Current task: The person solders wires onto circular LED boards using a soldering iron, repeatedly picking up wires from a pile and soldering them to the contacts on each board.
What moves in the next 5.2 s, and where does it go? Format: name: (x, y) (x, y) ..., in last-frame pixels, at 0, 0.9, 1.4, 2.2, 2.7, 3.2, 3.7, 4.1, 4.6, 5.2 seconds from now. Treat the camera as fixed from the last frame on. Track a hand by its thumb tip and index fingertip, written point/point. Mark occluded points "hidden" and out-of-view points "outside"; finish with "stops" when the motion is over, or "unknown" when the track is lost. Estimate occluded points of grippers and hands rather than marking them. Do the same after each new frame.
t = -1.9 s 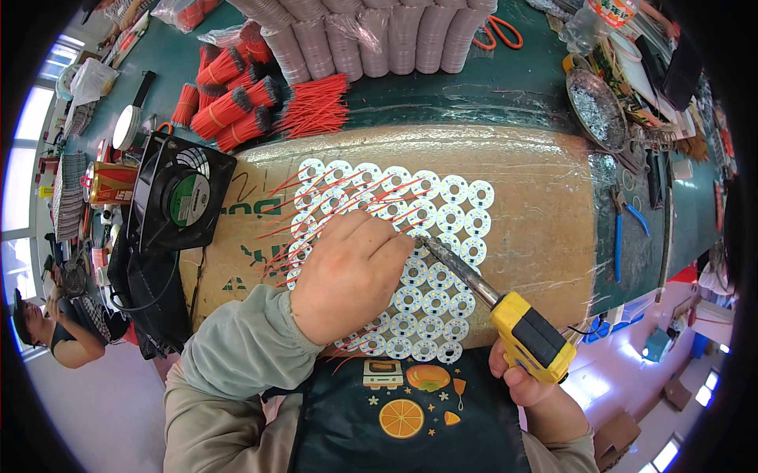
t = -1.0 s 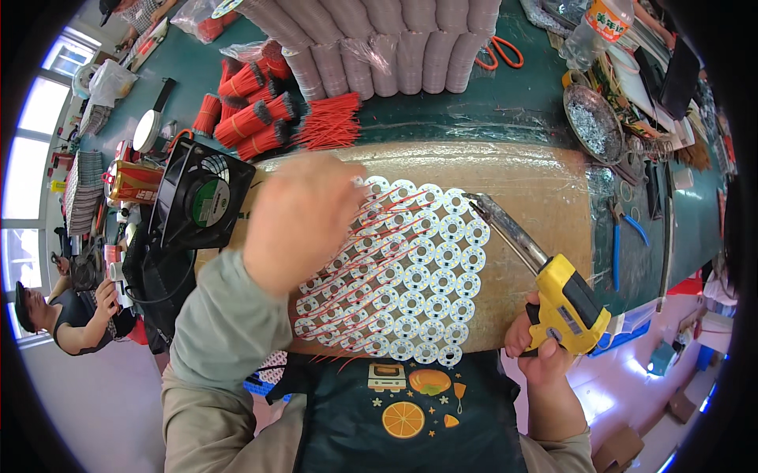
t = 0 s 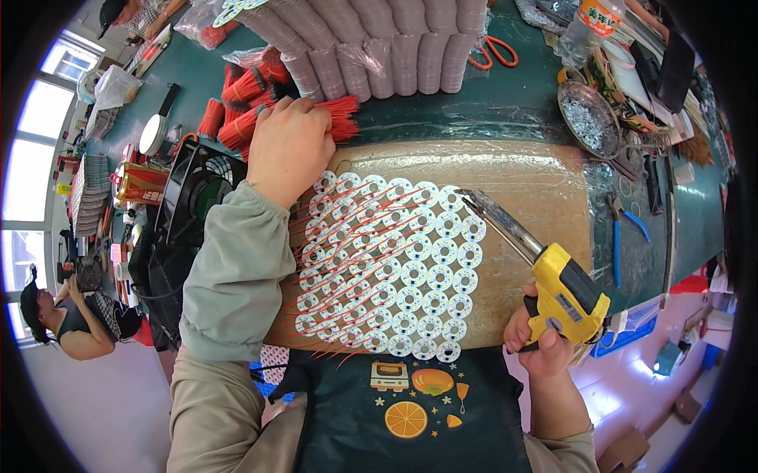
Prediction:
yellow soldering gun: (555, 270) (556, 269) (565, 245) (540, 236) (525, 327) (521, 326) (522, 323) (521, 322) (531, 320) (533, 324)
small bunch of red wires: (330, 119) (354, 157) (425, 250) (475, 344) (415, 264) (413, 263) (414, 262) (414, 262) (414, 263) (407, 277)
left hand: (320, 135)/(318, 130) (343, 161)/(343, 153) (399, 260)/(411, 245) (440, 358)/(463, 337) (386, 279)/(409, 262) (395, 276)/(410, 262) (397, 275)/(409, 264) (397, 274)/(408, 263) (396, 275)/(409, 262) (384, 280)/(397, 269)
right hand: (548, 340)/(524, 282) (545, 343)/(525, 284) (556, 321)/(534, 260) (528, 322)/(501, 254) (513, 387)/(500, 351) (498, 378)/(503, 366) (503, 372)/(502, 364) (502, 373)/(504, 358) (513, 381)/(503, 325) (513, 385)/(506, 328)

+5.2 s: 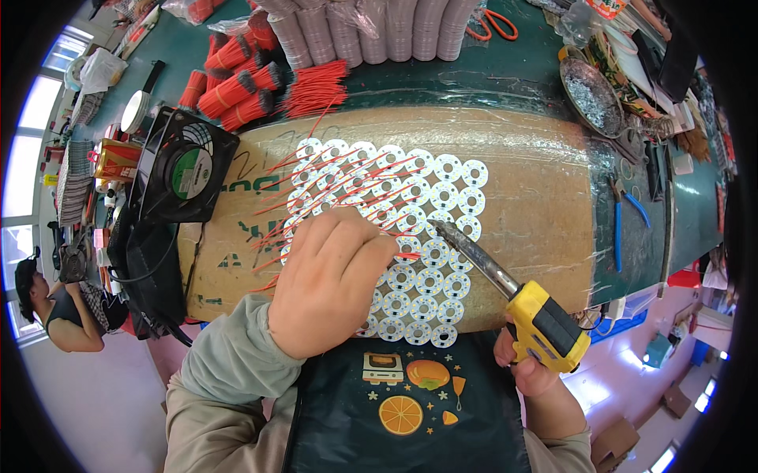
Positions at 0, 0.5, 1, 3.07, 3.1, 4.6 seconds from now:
yellow soldering gun: (534, 307) (518, 320) (531, 308) (523, 325) (523, 325) (529, 337)
small bunch of red wires: (399, 254) (392, 250) (397, 238) (389, 255) (389, 255) (404, 261)
left hand: (374, 258)/(387, 244) (367, 265)/(382, 248) (374, 243)/(384, 231) (365, 264)/(380, 250) (365, 264)/(380, 250) (374, 281)/(398, 264)
right hand: (514, 373)/(504, 312) (498, 372)/(498, 362) (507, 374)/(501, 315) (507, 375)/(503, 365) (508, 374)/(503, 364) (502, 392)/(510, 382)

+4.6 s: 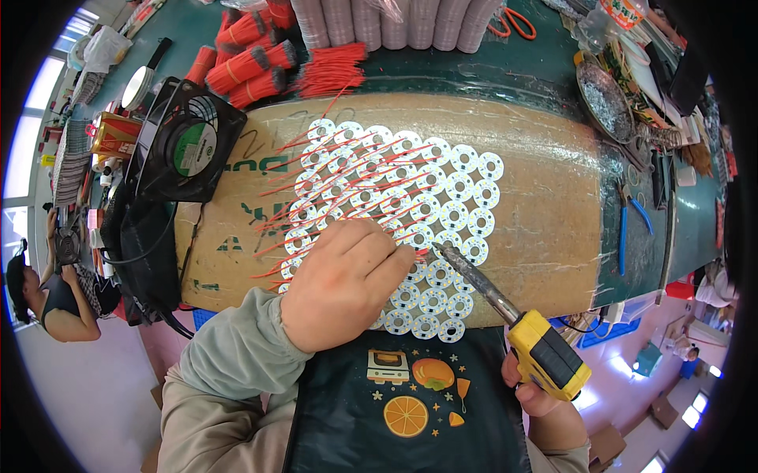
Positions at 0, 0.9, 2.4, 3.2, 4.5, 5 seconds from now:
yellow soldering gun: (534, 336) (535, 332) (524, 332) (532, 349) (511, 352) (511, 353)
small bunch of red wires: (416, 252) (415, 256) (416, 261) (408, 264) (400, 274) (400, 275)
left hand: (383, 271)/(411, 254) (384, 268)/(407, 255) (385, 269)/(407, 256) (383, 271)/(402, 257) (370, 280)/(391, 268) (370, 280)/(391, 267)
right hand: (507, 390)/(513, 380) (509, 385)/(509, 375) (494, 384)/(505, 377) (506, 398)/(505, 383) (484, 399)/(490, 386) (482, 399)/(489, 386)

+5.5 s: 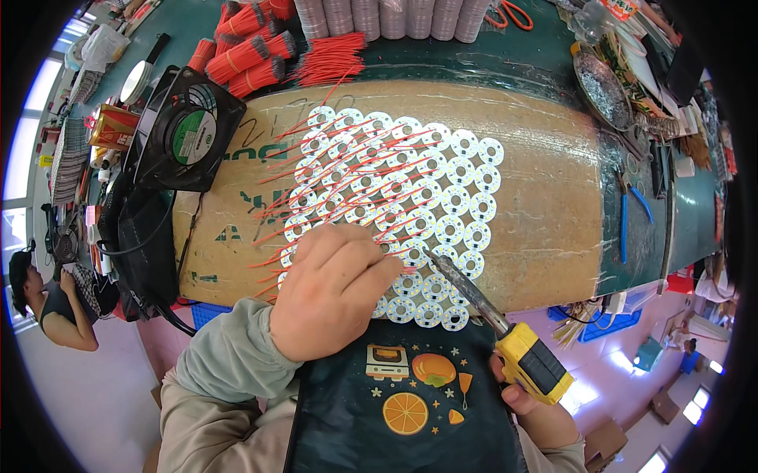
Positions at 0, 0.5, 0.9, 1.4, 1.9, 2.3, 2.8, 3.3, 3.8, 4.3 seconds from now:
yellow soldering gun: (521, 346) (519, 350) (515, 350) (513, 349) (524, 351) (520, 357) (509, 360) (506, 359) (515, 361) (520, 369)
small bunch of red wires: (404, 270) (409, 268) (410, 266) (410, 265) (408, 267) (403, 281) (399, 286) (399, 285) (400, 285) (406, 298)
left hand: (372, 278)/(395, 263) (381, 282)/(405, 270) (383, 282)/(406, 268) (381, 280)/(405, 268) (384, 279)/(404, 267) (379, 289)/(394, 279) (375, 300)/(397, 286) (378, 298)/(395, 287) (375, 299)/(396, 286) (379, 311)/(402, 297)
right hand: (494, 393)/(499, 377) (489, 395)/(495, 380) (491, 395)/(492, 369) (485, 396)/(491, 370) (495, 397)/(499, 379) (492, 402)/(496, 380) (487, 405)/(485, 369) (480, 408)/(485, 370) (487, 409)/(487, 371) (496, 411)/(492, 378)

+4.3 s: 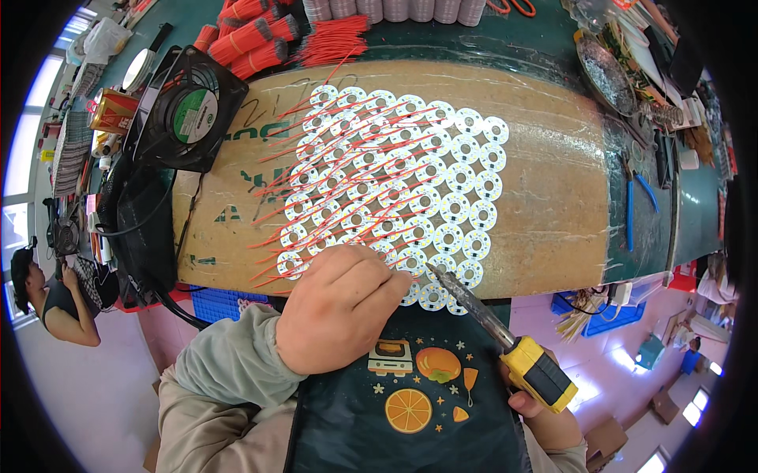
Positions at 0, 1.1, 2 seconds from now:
small bunch of red wires: (410, 280) (408, 278) (398, 290)
left hand: (381, 295)/(405, 278) (384, 293)/(408, 277) (372, 317)/(391, 295)

